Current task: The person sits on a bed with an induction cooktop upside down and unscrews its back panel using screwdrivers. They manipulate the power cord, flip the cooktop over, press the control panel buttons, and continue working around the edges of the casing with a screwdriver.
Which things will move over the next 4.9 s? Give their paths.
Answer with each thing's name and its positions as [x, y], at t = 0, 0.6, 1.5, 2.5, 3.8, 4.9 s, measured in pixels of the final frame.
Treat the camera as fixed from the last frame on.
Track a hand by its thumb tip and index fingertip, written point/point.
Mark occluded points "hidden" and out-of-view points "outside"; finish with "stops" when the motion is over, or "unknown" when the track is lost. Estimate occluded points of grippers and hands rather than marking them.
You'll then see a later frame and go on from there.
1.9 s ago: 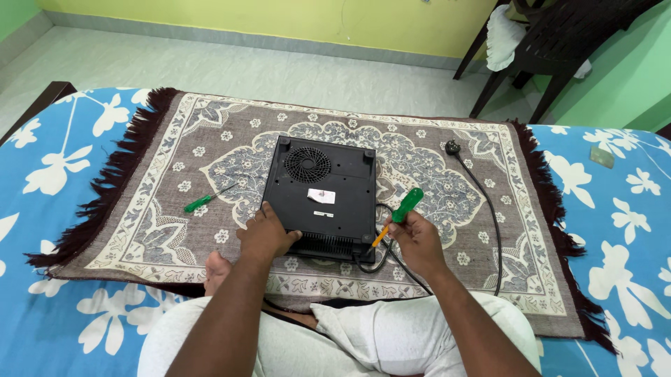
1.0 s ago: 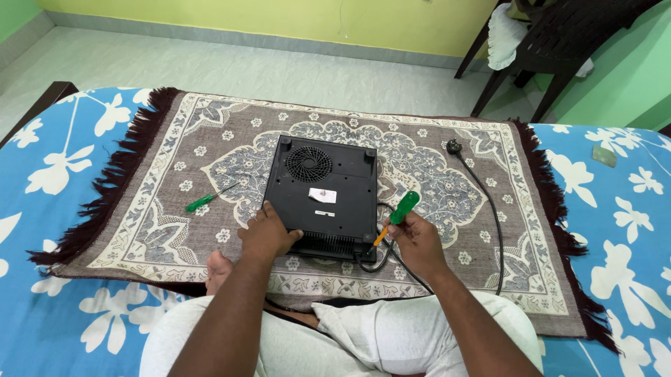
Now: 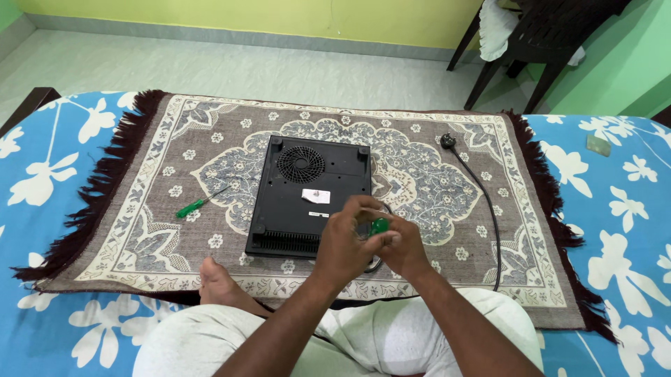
left hand: [396, 235]/[377, 210] [381, 227]/[387, 206] [381, 238]/[375, 219] [381, 236]/[380, 219] [376, 228]/[380, 214] [389, 246]/[383, 219]

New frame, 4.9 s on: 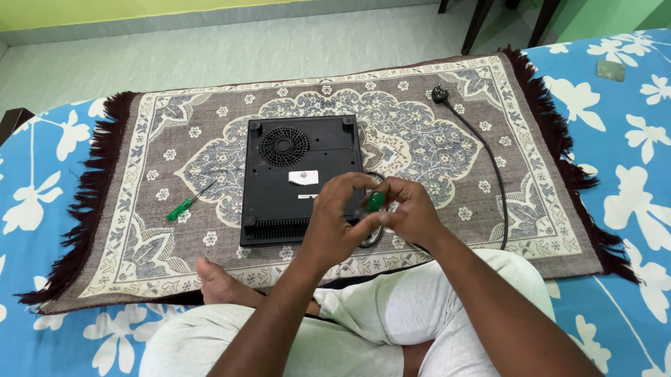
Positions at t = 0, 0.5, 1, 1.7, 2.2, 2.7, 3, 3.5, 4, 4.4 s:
large green-handled screwdriver with yellow shaft: [374, 202] [371, 197] [372, 199] [369, 201] [374, 200] [370, 204] [362, 202] [366, 202] [366, 202] [402, 180]
left hand: [382, 216]/[372, 189] [367, 204]/[372, 187] [371, 208]/[370, 188] [378, 211]/[368, 190] [377, 210]/[371, 187] [372, 207]/[374, 188] [380, 213]/[366, 189] [379, 210]/[373, 192] [373, 206]/[374, 188] [348, 184]/[331, 154]
right hand: [367, 215]/[372, 204] [369, 215]/[360, 201] [361, 215]/[369, 200] [365, 215]/[368, 196] [367, 215]/[364, 205] [368, 214]/[358, 205] [366, 213]/[359, 206] [365, 210]/[362, 202] [366, 209]/[362, 198] [411, 173]/[410, 161]

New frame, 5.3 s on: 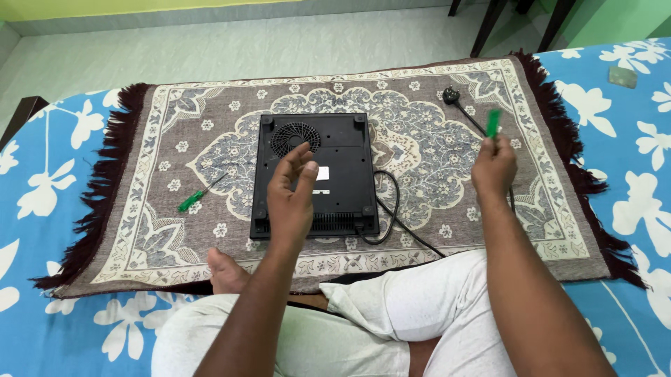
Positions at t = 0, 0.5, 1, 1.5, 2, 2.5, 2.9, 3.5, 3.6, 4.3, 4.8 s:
black induction cooktop: [316, 174] [316, 174] [315, 173] [319, 174] [341, 170] [342, 169] [343, 173] [343, 173] [343, 173] [343, 175] [296, 162]
large green-handled screwdriver with yellow shaft: [492, 136] [463, 161] stops
left hand: [313, 163]/[306, 145] [269, 161]/[257, 150] [264, 188]/[242, 188] [268, 188]/[251, 195] [295, 188]/[281, 186] [310, 189]/[274, 177] [267, 180]/[233, 160] [236, 200]/[222, 174] [246, 196]/[229, 171] [296, 175]/[265, 166] [267, 160]/[235, 153]
right hand: [485, 143]/[481, 144] [422, 169]/[438, 147] [369, 193]/[379, 182] [371, 190]/[379, 182] [393, 176]/[399, 178] [441, 149]/[451, 147] [420, 159]/[445, 141] [468, 138]/[494, 123] [475, 143]/[494, 130] [398, 172]/[402, 182] [356, 178]/[352, 173]

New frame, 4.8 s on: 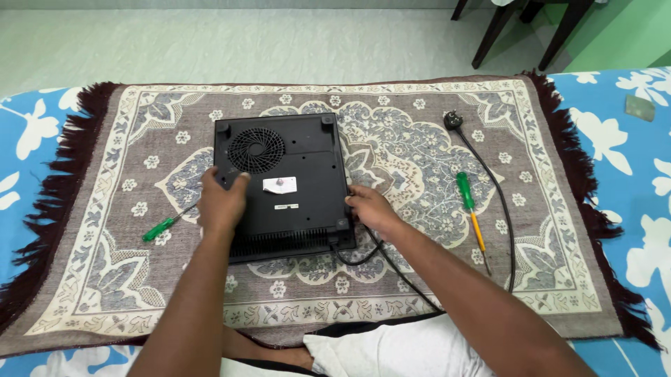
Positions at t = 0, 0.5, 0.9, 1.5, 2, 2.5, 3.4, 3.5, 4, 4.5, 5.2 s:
black power cord with plug: [425, 298] [422, 298] [451, 282] [460, 252] [439, 266] [507, 164] [492, 257] [481, 255] [448, 263] [438, 189] [391, 130]
left hand: [250, 177]/[215, 167] [360, 260]/[360, 244] [359, 250]/[359, 236] [369, 243]/[378, 231] [348, 230]/[369, 230] [383, 261]/[383, 258] [391, 189]/[386, 179] [388, 184]/[382, 174] [330, 181]/[325, 175] [264, 159]/[264, 154] [219, 165]/[228, 161]
right hand: [349, 198]/[344, 191] [382, 263]/[402, 255] [395, 209]/[397, 213] [476, 205]/[475, 211] [419, 249]/[418, 240] [475, 145]/[482, 149] [395, 207]/[406, 207] [400, 206]/[420, 209] [474, 183]/[492, 184] [586, 123]/[606, 124] outside

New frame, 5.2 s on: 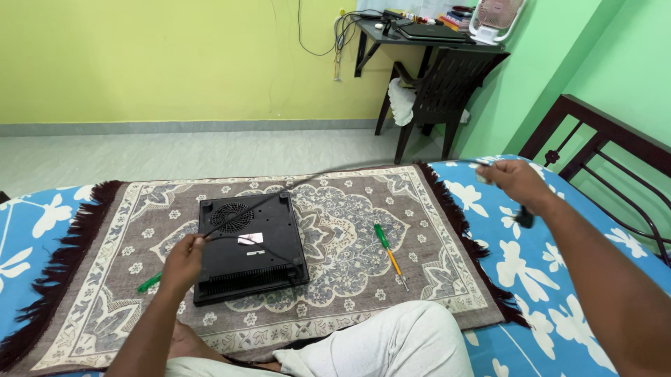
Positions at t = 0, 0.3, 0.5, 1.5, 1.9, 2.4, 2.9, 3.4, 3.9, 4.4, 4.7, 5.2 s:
black power cord with plug: [309, 179] [287, 172] [264, 176] [214, 247] [202, 255] [200, 244] [185, 229] [187, 214] [199, 214] stops
left hand: [204, 234]/[210, 232] [231, 240]/[225, 217] [267, 232]/[255, 218] [239, 243]/[235, 254] [206, 286]/[212, 283] [169, 264]/[170, 274] [160, 246]/[159, 248] [168, 225]/[175, 226] [180, 234]/[182, 231] [181, 242]/[179, 237] [176, 244]/[174, 238] [174, 247]/[176, 233]
right hand: [480, 172]/[489, 185] [446, 165]/[434, 172] [380, 182]/[372, 197] [322, 273]/[324, 264] [323, 263]/[321, 259] [322, 252]/[313, 254] [307, 228]/[305, 236] [294, 207]/[301, 213] [294, 199]/[300, 205] [291, 201]/[296, 206] [292, 201]/[293, 198] [291, 208]/[287, 197]

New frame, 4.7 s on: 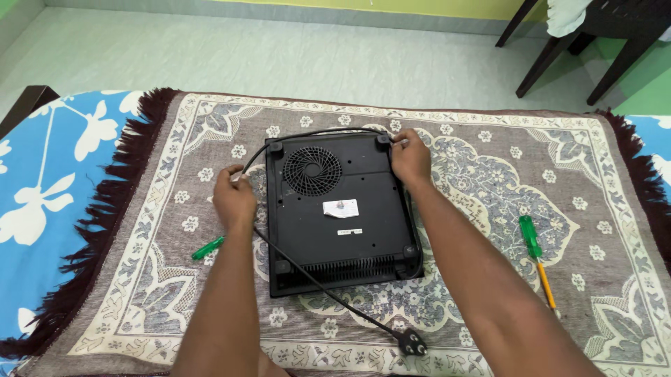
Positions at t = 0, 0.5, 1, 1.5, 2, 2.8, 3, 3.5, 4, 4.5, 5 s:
black induction cooktop: [341, 212] [341, 212] [341, 212] [341, 212] [341, 209] [339, 206] [339, 208] [341, 211] [341, 214] [338, 206] [335, 195]
black power cord with plug: [267, 145] [268, 143] [256, 148] [258, 154] [268, 162] [264, 159] [263, 161] [280, 136] [278, 139] [264, 154] [260, 163]
left hand: [245, 178]/[243, 169] [242, 182]/[245, 164] [246, 208]/[232, 178] [268, 240]/[268, 219] [272, 237]/[269, 208] [270, 235]/[270, 213] [275, 219]/[267, 218] [271, 169]/[259, 143] [259, 180]/[259, 152] [261, 213]/[257, 186] [265, 245]/[255, 217]
right hand: [395, 141]/[396, 136] [392, 151]/[388, 133] [373, 229]/[381, 215] [352, 309]/[353, 304] [390, 327]/[380, 320] [381, 274]/[379, 258] [390, 218]/[392, 192] [375, 160]/[392, 131] [398, 157]/[390, 136] [394, 188]/[402, 165] [384, 331]/[387, 307]

